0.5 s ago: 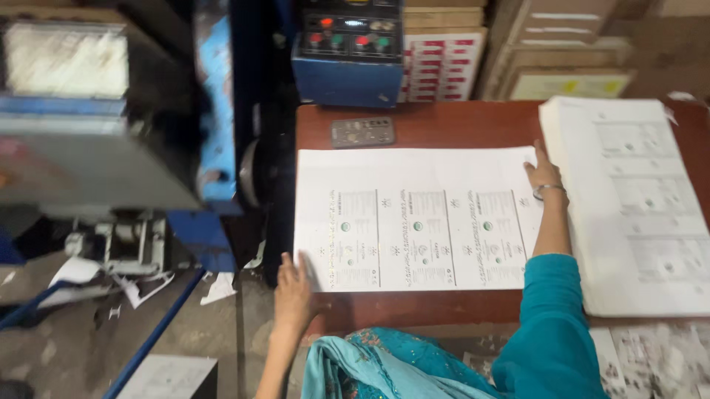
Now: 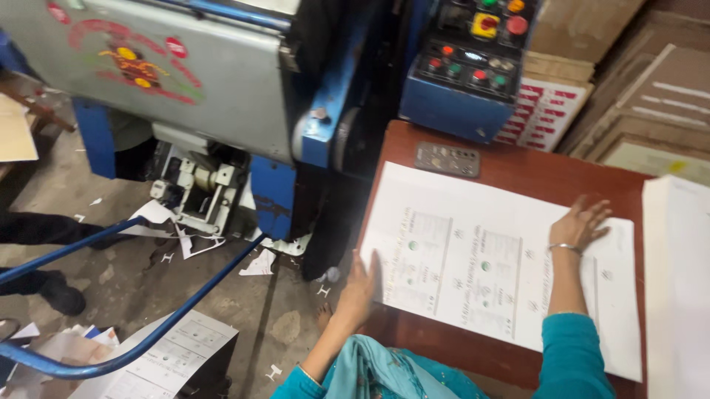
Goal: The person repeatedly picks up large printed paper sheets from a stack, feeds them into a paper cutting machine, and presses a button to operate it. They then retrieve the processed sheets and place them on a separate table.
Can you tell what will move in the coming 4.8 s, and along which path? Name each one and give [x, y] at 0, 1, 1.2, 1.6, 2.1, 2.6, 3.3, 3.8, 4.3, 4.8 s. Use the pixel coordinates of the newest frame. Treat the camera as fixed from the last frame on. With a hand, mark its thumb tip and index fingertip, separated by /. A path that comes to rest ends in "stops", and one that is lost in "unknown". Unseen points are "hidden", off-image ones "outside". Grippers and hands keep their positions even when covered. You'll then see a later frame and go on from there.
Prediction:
large white printed sheet: hidden [133, 156] [310, 222] [502, 273] [491, 262] [474, 235] [474, 235] [474, 235] hidden hidden
large white printed sheet: hidden outside outside outside hidden hidden [122, 94] [422, 221] [495, 269] [491, 261]
left hand: [373, 302]/[370, 253] [284, 244]/[305, 240] [249, 252]/[279, 236] [375, 250]/[369, 226] [365, 308]/[359, 250] [374, 304]/[373, 252] [310, 273]/[307, 260] [260, 248]/[293, 235] [371, 287]/[348, 242] [355, 291]/[349, 254]
right hand: [566, 210]/[587, 184] [251, 193]/[226, 193] [440, 185]/[430, 179] [659, 335]/[649, 322] [614, 220]/[632, 197] [565, 200]/[581, 178] [190, 133]/[170, 120] [564, 216]/[556, 206] [659, 306]/[670, 283] [616, 223]/[612, 207]

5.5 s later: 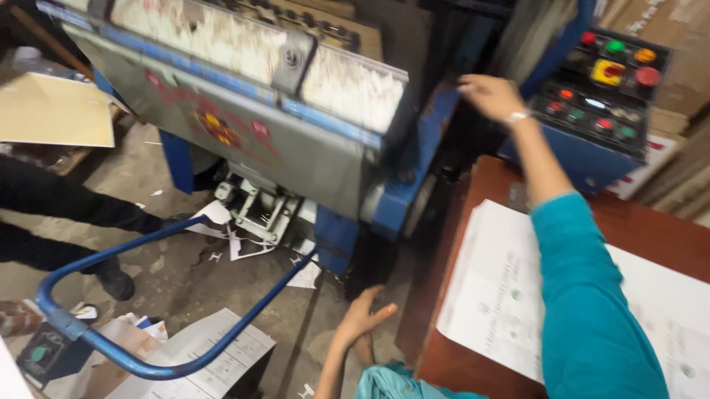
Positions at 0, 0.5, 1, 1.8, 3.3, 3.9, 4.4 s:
large white printed sheet: hidden [264, 169] [624, 332] [586, 319] [618, 368] hidden hidden
large white printed sheet: hidden [70, 189] [70, 189] hidden [502, 265] [579, 319] [579, 319]
left hand: [399, 308]/[383, 283] [379, 296]/[389, 283] [442, 302]/[442, 290] [428, 328]/[426, 291] [338, 269]/[372, 263] [444, 337]/[425, 275] [434, 334]/[434, 286]
right hand: [459, 89]/[461, 77] [337, 198]/[313, 200] outside outside [683, 303]/[667, 279] outside [708, 303]/outside

